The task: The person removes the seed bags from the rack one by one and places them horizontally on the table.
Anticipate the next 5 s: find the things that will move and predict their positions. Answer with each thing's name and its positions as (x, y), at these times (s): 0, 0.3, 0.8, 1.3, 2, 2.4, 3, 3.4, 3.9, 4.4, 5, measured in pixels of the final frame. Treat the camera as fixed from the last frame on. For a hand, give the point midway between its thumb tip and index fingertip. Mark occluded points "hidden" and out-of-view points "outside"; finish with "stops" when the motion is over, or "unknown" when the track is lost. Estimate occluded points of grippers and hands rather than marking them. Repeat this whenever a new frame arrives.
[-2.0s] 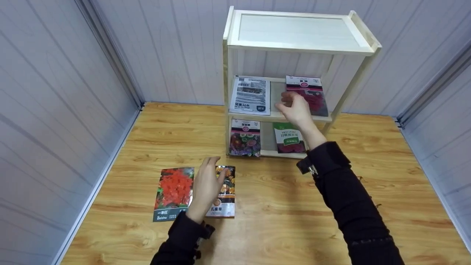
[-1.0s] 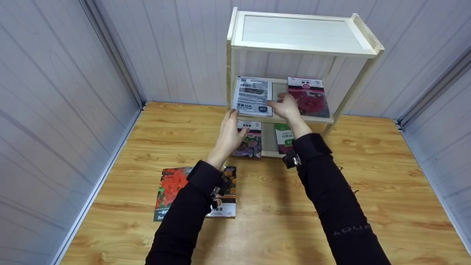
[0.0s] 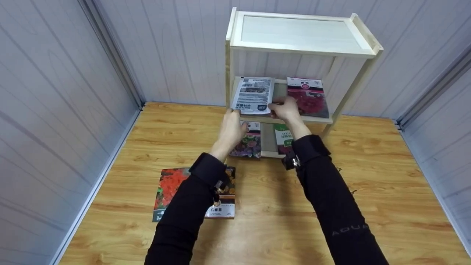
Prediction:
white seed packet with purple leaves: (253, 96) (253, 96) (256, 98) (259, 103) (266, 121) (267, 136) (271, 160) (272, 170) (272, 173) (277, 181) (280, 180)
left hand: (241, 116) (240, 109) (242, 106) (241, 113) (246, 138) (246, 154) (249, 176) (249, 184) (251, 185) (260, 193) (267, 200)
right hand: (268, 102) (268, 103) (273, 107) (277, 112) (286, 134) (286, 151) (288, 179) (287, 188) (285, 190) (285, 184) (286, 185)

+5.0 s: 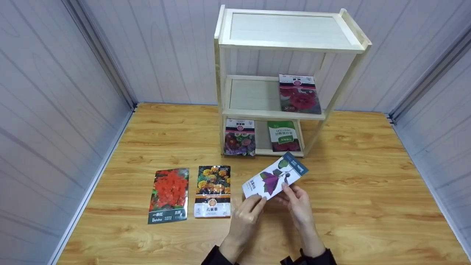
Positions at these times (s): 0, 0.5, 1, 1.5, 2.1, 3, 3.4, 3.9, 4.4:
white seed packet with purple leaves: (274, 177) (273, 178) (277, 178) (274, 178) (274, 184) (273, 182) (270, 178) (267, 178) (274, 190)
left hand: (262, 198) (263, 201) (248, 192) (247, 191) (243, 190) (244, 189) (263, 195) (253, 191) (255, 197)
right hand: (281, 183) (280, 187) (284, 187) (282, 186) (303, 179) (296, 183) (295, 184) (289, 190) (294, 182)

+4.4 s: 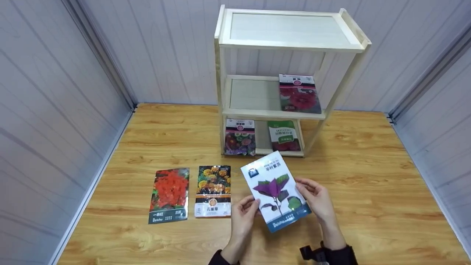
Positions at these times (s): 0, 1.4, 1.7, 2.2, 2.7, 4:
white seed packet with purple leaves: (274, 190) (259, 193) stops
left hand: (256, 197) (237, 191) (238, 191) (240, 190) (256, 163) (278, 96)
right hand: (294, 182) (272, 195) (271, 196) (274, 191) (289, 156) (307, 93)

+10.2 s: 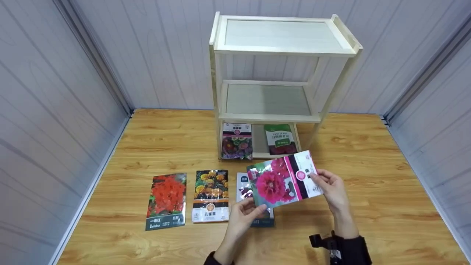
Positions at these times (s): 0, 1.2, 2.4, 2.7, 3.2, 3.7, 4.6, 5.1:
pink hollyhock seed packet: (285, 179) (281, 194) (289, 205) (296, 201) (301, 202) (299, 199) (290, 202) (290, 202)
left hand: (261, 201) (247, 190) (253, 183) (248, 183) (233, 175) (227, 163) (223, 152) (224, 154)
right hand: (308, 174) (308, 180) (305, 200) (311, 199) (315, 200) (314, 201) (305, 188) (281, 169)

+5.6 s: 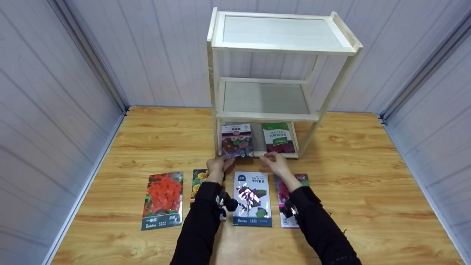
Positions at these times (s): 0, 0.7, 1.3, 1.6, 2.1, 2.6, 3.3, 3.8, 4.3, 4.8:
multicolored aster seed packet: (237, 141) (254, 149) (262, 155) (265, 161) (272, 177) (273, 180) (272, 181) (273, 185) (277, 192) (275, 185)
left hand: (224, 154) (235, 158) (239, 168) (240, 175) (245, 192) (255, 200) (251, 198) (247, 199) (246, 199) (253, 199)
right hand: (261, 155) (261, 147) (271, 158) (275, 165) (281, 181) (283, 185) (281, 185) (296, 168) (291, 174) (296, 176)

